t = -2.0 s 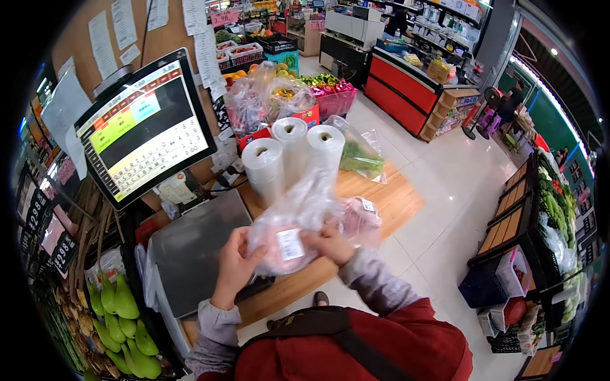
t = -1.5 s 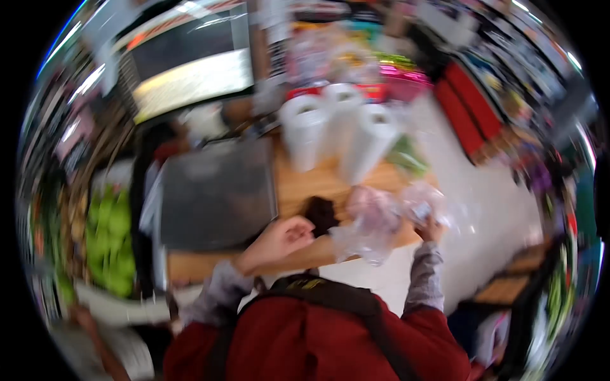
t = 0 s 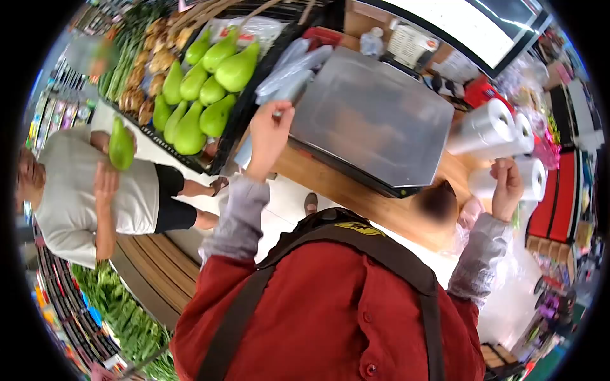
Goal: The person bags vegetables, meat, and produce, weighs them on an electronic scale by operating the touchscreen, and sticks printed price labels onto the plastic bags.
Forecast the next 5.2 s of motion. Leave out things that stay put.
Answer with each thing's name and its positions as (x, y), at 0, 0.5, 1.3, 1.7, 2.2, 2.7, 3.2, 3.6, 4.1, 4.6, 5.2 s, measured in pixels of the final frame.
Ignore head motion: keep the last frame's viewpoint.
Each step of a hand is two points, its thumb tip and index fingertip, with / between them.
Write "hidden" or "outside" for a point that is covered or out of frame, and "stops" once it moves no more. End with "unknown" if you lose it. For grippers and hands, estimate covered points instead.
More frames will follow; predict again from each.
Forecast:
clear plastic produce bag: (300, 67) (282, 61) (357, 128) (402, 144) (452, 184) (458, 199) (463, 208) (466, 198) (458, 168) (404, 107) (357, 109)
green bottle gourd: (121, 146) (121, 146) (121, 146) (121, 146) (121, 146) (121, 146) (121, 146) (121, 146) (452, 188) (405, 122) (375, 120)
left hand: (292, 110)/(287, 105) (267, 90)/(261, 86) (319, 158)/(316, 142) (347, 132)/(362, 104) (423, 153)/(448, 134) (426, 155)/(462, 140) (442, 173)/(461, 167) (458, 168)/(484, 156) (441, 130)/(471, 117) (352, 74)/(365, 61) (308, 109)/(311, 102)
right hand: (501, 163)/(496, 162) (398, 140)/(397, 139) (408, 100)/(410, 94) (449, 156)/(449, 152) (473, 214)/(476, 210) (466, 235)/(478, 232) (464, 236)/(482, 226) (467, 240)/(487, 224) (494, 213)/(504, 193) (465, 117)/(466, 94) (400, 93)/(396, 77)

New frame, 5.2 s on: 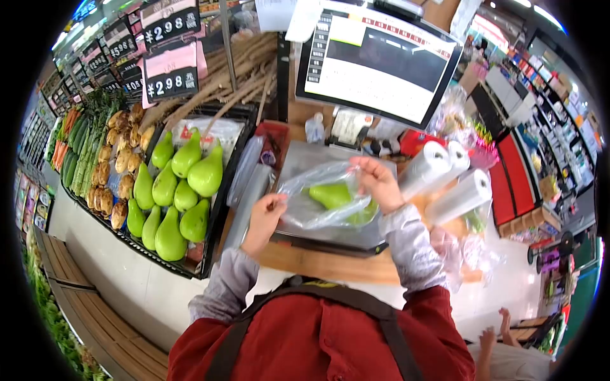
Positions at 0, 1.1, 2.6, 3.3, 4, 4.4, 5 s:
clear plastic produce bag: (326, 196) (312, 202) (339, 194) (346, 188) (334, 187) (337, 187) (357, 196)
green bottle gourd: (341, 201) (348, 198) (348, 198) (348, 198) (348, 198) (350, 199) (351, 209)
white printed price label: hidden hidden hidden (341, 234) (345, 199) (350, 196) (355, 206)
left hand: (285, 205)/(286, 198) (291, 232)/(283, 221) (334, 214)/(329, 210) (317, 184)/(312, 180) (310, 183)/(306, 184) (311, 180)/(301, 170) (353, 168)/(353, 172)
right hand: (358, 175)/(352, 162) (353, 68)/(352, 52) (377, 254)/(382, 255) (344, 229)/(349, 228) (347, 192)/(355, 191) (349, 189)/(369, 183) (357, 193)/(363, 167)

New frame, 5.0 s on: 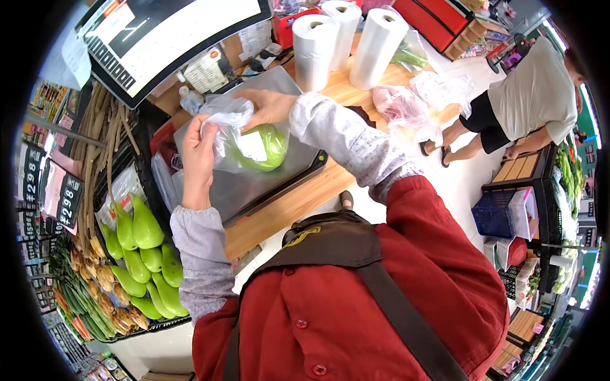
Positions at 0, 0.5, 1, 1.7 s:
clear plastic produce bag: (246, 135) (361, 117) (424, 64) (402, 54)
green bottle gourd: (259, 147) (351, 142) (404, 82) (397, 60)
white printed price label: (252, 146) (381, 136) hidden hidden
left hand: (213, 119)/(218, 120) (363, 64)/(355, 57) (379, 69)/(377, 66) (317, 126)/(316, 124)
right hand: (242, 133)/(235, 101) (337, 108)/(317, 88) (434, 57)/(427, 46) (415, 50)/(414, 52)

